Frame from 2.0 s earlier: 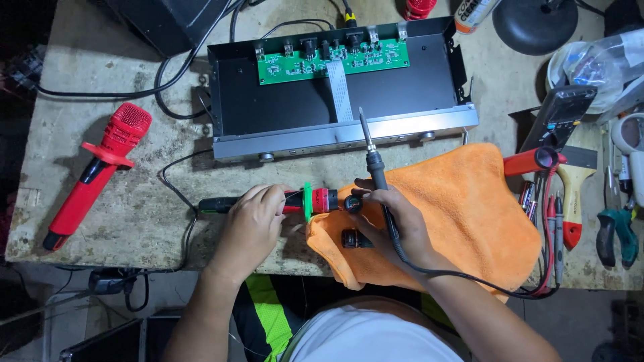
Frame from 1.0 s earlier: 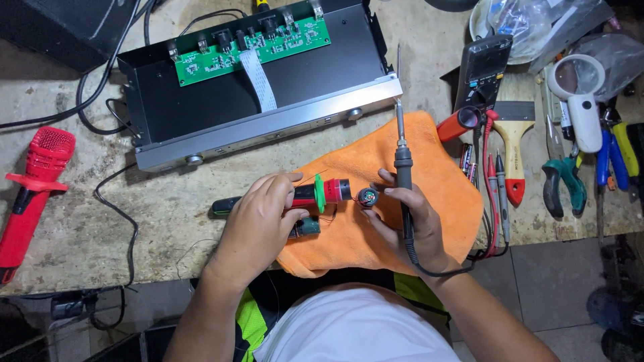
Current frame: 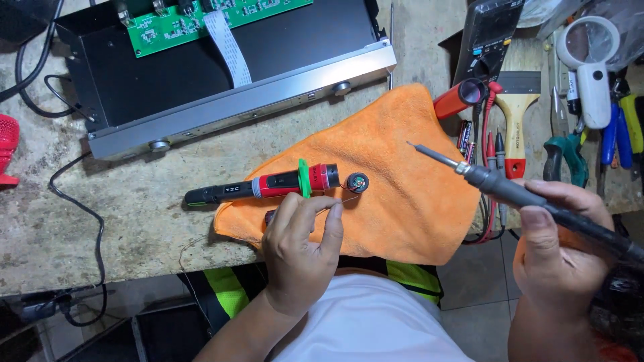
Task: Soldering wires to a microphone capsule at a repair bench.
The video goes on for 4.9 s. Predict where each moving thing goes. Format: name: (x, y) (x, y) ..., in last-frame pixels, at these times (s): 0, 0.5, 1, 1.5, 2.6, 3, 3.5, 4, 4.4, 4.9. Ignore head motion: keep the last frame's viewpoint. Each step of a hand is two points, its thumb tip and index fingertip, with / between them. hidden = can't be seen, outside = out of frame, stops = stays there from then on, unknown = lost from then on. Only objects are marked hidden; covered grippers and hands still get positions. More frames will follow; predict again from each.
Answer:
grey-handled soldering iron: (513, 194) (486, 211) (476, 223) (465, 223) (498, 200) (478, 215) (468, 223) (456, 231) (449, 228) (445, 226)
left hand: (336, 207)/(335, 207) (349, 214)/(349, 213) (350, 218)/(351, 208) (351, 207)/(350, 210) (355, 197)/(344, 190) (352, 193)/(353, 180) stops
right hand: (531, 205)/(537, 186) (494, 225)/(515, 209) (483, 241)/(499, 220) (465, 235)/(479, 221) (513, 210)/(518, 190) (491, 229)/(498, 209) (475, 239)/(480, 218) (456, 248)/(460, 225) (445, 241)/(448, 222) (442, 240)/(444, 222)

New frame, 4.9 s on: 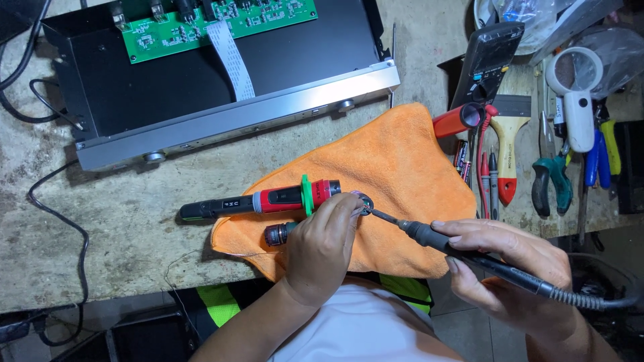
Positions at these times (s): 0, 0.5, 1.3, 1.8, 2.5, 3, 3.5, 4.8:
grey-handled soldering iron: (451, 246) (449, 246) (453, 246) (452, 246) (451, 248) (479, 235) (480, 206) (475, 211)
thin silver solder wire: (202, 249) (201, 250) (201, 252) (201, 252) (201, 253) (205, 256) (218, 261) (220, 263)
left hand: (356, 210)/(358, 200) (356, 211)/(358, 201) (357, 215)/(359, 202) (356, 214)/(360, 201) (352, 213)/(361, 202) (350, 234)/(350, 215) (354, 219)/(354, 214) (360, 219)/(360, 211)
right hand: (447, 260)/(450, 243) (448, 260)/(450, 243) (448, 256)/(452, 241) (449, 258)/(452, 242) (446, 259)/(447, 243) (486, 249)/(495, 230) (503, 206)/(497, 200) (496, 212)/(490, 201)

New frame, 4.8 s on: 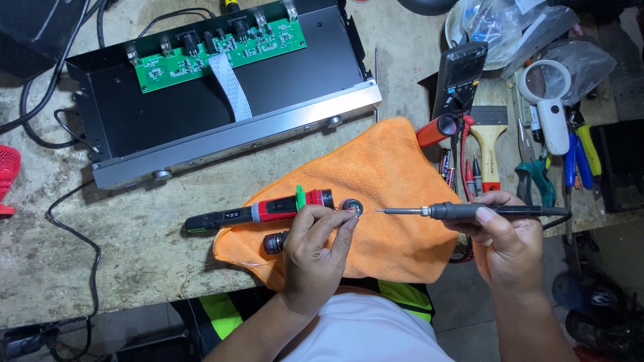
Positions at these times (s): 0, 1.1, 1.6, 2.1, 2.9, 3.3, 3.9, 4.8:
grey-handled soldering iron: (463, 211) (444, 234) (456, 241) (487, 257) (467, 247) (491, 255) (565, 275) (467, 235)
thin silver solder wire: (223, 263) (209, 272) (209, 270) (207, 270) (208, 266) hidden hidden (172, 281)
left hand: (351, 220)/(351, 212) (346, 210)/(349, 210) (352, 213)/(346, 219) (353, 214)/(348, 222) (350, 210)/(348, 214) (354, 218)/(331, 237) (311, 210)/(308, 218) (346, 201)/(356, 204)
right hand: (481, 211)/(476, 201) (448, 246)/(447, 231) (457, 259)/(464, 243) (490, 275)/(496, 259) (470, 263)/(476, 250) (491, 270)/(497, 255) (555, 287)/(571, 273) (474, 250)/(477, 236)

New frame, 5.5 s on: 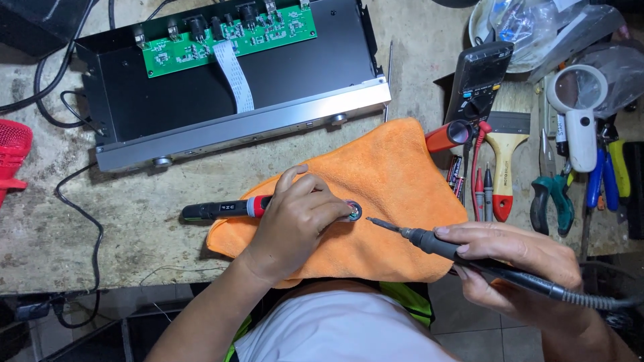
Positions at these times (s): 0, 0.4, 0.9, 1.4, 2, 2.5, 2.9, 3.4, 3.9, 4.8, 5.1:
grey-handled soldering iron: (451, 250) (450, 248) (444, 240) (441, 234) (433, 233) (434, 232) (433, 232) (433, 232) (435, 231) (430, 235) (430, 235)
right hand: (455, 267)/(459, 252) (454, 265)/(459, 249) (450, 259)/(453, 243) (444, 251)/(446, 237) (435, 248)/(437, 236) (437, 249)/(439, 235) (436, 247)/(438, 235) (436, 247)/(440, 234) (439, 246)/(441, 231) (434, 249)/(433, 233) (434, 249)/(434, 234)

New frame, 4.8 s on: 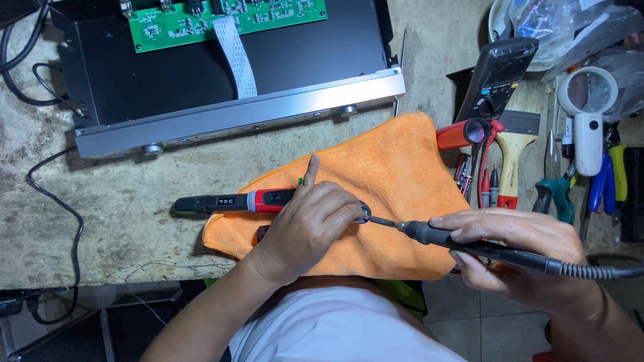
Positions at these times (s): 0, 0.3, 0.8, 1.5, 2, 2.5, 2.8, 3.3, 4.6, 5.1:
grey-handled soldering iron: (449, 239) (449, 239) (449, 240) (449, 241) (501, 247) (510, 241) (443, 218) (397, 181) (406, 176) (446, 202)
left hand: (357, 211)/(357, 216) (356, 211)/(356, 217) (356, 212)/(358, 216) (353, 211)/(356, 218) (348, 203)/(355, 216) (352, 208)/(354, 200) (356, 207)/(350, 211) (356, 208)/(347, 208) (362, 217)/(360, 213) (364, 222)/(363, 216)
right hand: (452, 255)/(453, 238) (452, 254)/(453, 239) (449, 255)/(451, 240) (450, 254)/(451, 241) (514, 274)/(525, 248) (511, 265)/(535, 253) (436, 251)/(429, 240) (356, 217)/(376, 203) (364, 216)/(388, 192) (442, 239)/(435, 211)

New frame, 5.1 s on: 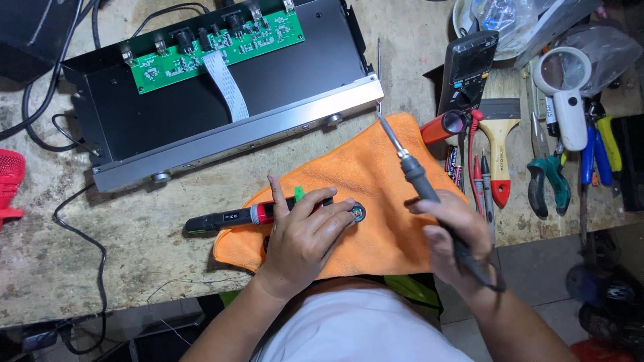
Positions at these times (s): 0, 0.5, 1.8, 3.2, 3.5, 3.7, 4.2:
grey-handled soldering iron: (427, 193) (472, 240) (507, 225) outside outside outside (472, 211)
thin silver solder wire: (173, 279) (173, 279) (176, 291) hidden hidden hidden (326, 212)
left hand: (354, 221)/(353, 217) (353, 220)/(351, 219) (142, 284)/(139, 282) unknown
right hand: (427, 228)/(419, 203) (499, 253)/(498, 241) (526, 248)/(530, 220) outside outside outside (503, 218)/(495, 211)

